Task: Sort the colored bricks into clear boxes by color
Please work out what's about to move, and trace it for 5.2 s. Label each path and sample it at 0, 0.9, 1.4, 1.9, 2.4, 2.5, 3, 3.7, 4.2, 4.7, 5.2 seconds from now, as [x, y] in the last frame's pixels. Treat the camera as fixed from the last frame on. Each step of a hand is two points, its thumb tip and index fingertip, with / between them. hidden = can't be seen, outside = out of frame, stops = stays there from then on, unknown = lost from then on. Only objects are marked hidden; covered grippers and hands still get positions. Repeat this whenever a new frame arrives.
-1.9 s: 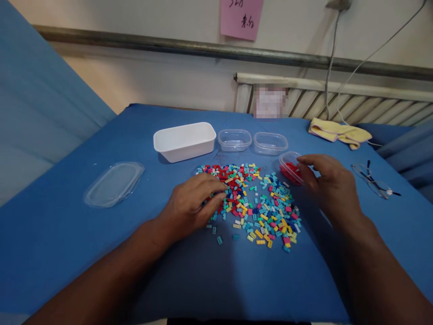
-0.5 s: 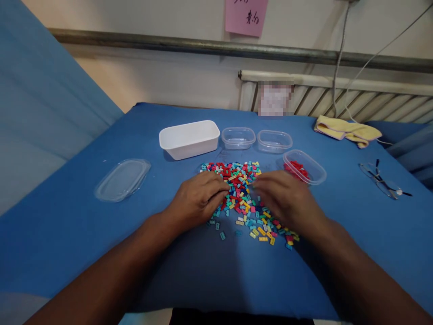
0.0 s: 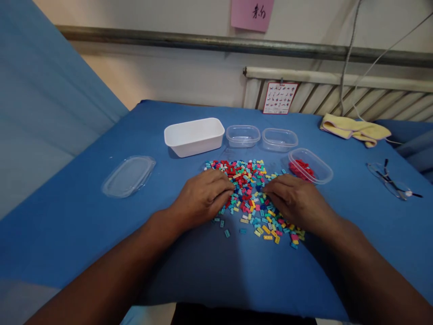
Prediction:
small red brick: hidden [246, 201] [251, 199] [292, 165] hidden hidden hidden hidden hidden hidden hidden
small red brick: hidden hidden hidden hidden hidden hidden hidden hidden hidden [238, 201] [246, 202]
left hand: [233, 192]/[236, 192] [233, 194]/[237, 193] [233, 194]/[237, 194] [233, 193]/[238, 194] [233, 194]/[236, 194] [233, 194]/[236, 194] [234, 195]/[237, 194] [229, 200]/[230, 203] [225, 207]/[224, 210] [234, 206]/[239, 204] [243, 208]/[247, 207]
right hand: [267, 196]/[262, 196] [256, 207]/[247, 204] [254, 206]/[251, 204] [293, 172]/[290, 164] [244, 207]/[239, 206] [244, 206]/[241, 206] [243, 209]/[241, 213] [242, 216]/[242, 221] [251, 201]/[248, 207] [258, 202]/[254, 206] [254, 204]/[247, 206]

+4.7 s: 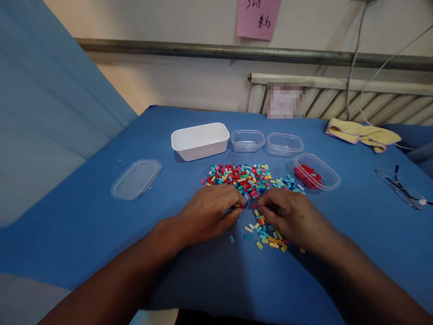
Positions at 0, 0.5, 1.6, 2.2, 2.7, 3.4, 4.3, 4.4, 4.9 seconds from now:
small red brick: [243, 206] [252, 207] [265, 196] hidden hidden hidden hidden hidden hidden
left hand: [240, 210]/[245, 209] [248, 212]/[252, 212] [254, 231]/[242, 222] [247, 217]/[247, 215] [246, 217]/[245, 215] [235, 192]/[236, 191] stops
right hand: [263, 207]/[260, 211] [259, 209]/[252, 211] [274, 199]/[267, 195] [327, 166]/[318, 165] [316, 172]/[315, 174] [299, 185]/[300, 188] [260, 198]/[259, 197] [262, 199]/[261, 199] [265, 197]/[264, 201]

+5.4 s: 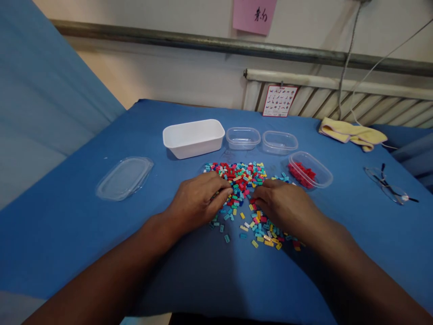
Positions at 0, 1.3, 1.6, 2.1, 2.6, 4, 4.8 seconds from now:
left hand: [230, 191]/[229, 192] [231, 197]/[233, 198] [232, 201]/[234, 202] [227, 192]/[229, 192] [228, 194]/[230, 193] stops
right hand: [257, 200]/[259, 204] [310, 165]/[308, 160] [273, 185]/[264, 177] [255, 212]/[251, 212] [244, 227]/[235, 228] [245, 207]/[241, 203] [253, 202]/[246, 200]

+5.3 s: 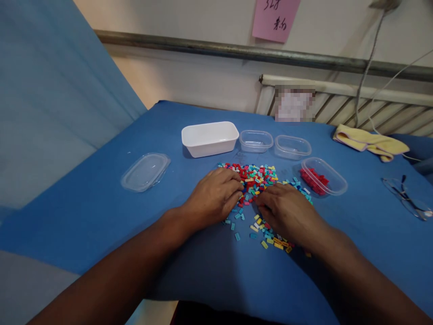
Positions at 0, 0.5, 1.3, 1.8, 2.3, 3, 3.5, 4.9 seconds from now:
small red brick: hidden hidden [246, 203] [314, 165] [328, 167] hidden hidden hidden
right hand: [260, 204]/[260, 210] [254, 203]/[254, 208] [254, 203]/[251, 206] [316, 168]/[311, 165] [338, 166]/[330, 158] [272, 185]/[262, 177] [272, 187]/[261, 180] [281, 201]/[277, 201]

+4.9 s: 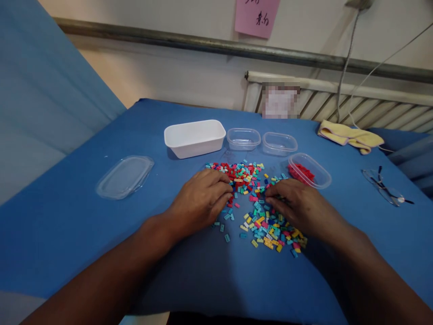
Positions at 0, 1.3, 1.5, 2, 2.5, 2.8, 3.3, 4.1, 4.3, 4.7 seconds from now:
left hand: [231, 194]/[234, 194] [232, 197]/[233, 197] [232, 197]/[234, 197] [233, 198]/[235, 197] [240, 206]/[241, 199] [222, 183]/[225, 180] [223, 187]/[222, 188] [223, 187]/[223, 187] [223, 186]/[222, 185] [218, 178]/[219, 178]
right hand: [269, 200]/[266, 200] [254, 190]/[258, 194] [250, 190]/[253, 194] [272, 180]/[269, 179] [294, 173]/[290, 167] [259, 196]/[251, 194] [281, 190]/[273, 189] [281, 180]/[282, 182] [308, 168]/[310, 169] [234, 241]/[228, 232]

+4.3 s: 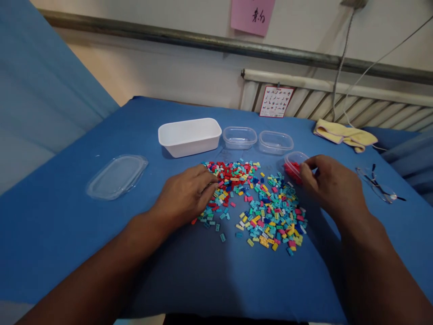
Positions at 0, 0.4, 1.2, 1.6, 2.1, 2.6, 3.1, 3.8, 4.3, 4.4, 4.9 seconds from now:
small orange-red brick: [194, 221] [194, 221] [194, 221] [194, 221] [204, 222] hidden hidden hidden hidden hidden hidden
left hand: [218, 185]/[218, 184] [214, 178]/[214, 177] [196, 219]/[198, 208] [206, 210]/[207, 208] [203, 223]/[199, 224] [225, 221]/[229, 205] [218, 198]/[221, 199] [220, 210]/[224, 214] [226, 226]/[224, 218] [227, 228]/[224, 223] [211, 196]/[217, 198]
right hand: [304, 166]/[306, 168] [230, 241]/[223, 232] [226, 240]/[215, 238] [259, 225]/[259, 234] [254, 233]/[259, 241] [237, 207]/[236, 206] [248, 204]/[240, 205] [244, 204]/[242, 207] [241, 207]/[239, 212] [242, 203]/[241, 208] [238, 209]/[234, 217]

